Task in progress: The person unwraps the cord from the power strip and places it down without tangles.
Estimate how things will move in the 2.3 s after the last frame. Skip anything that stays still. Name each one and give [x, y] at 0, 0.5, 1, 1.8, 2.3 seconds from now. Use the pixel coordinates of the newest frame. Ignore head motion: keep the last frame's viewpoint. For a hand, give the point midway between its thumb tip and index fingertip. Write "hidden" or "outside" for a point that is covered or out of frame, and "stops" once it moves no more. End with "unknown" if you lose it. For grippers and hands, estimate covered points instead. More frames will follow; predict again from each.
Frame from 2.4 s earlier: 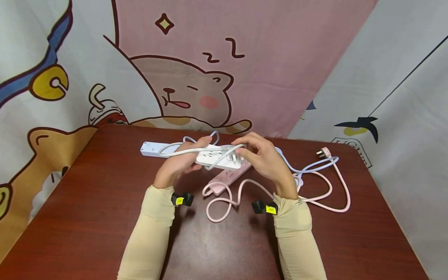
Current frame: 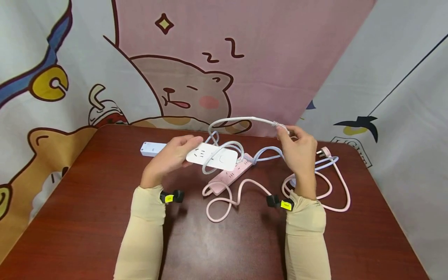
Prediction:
white power strip with cord: [211, 156] [194, 144] [196, 142] [180, 146] [175, 159]
left hand: [206, 147] [188, 137] [187, 140] [172, 147] [170, 156]
right hand: [285, 128] [321, 127] [342, 129] [354, 141] [344, 154]

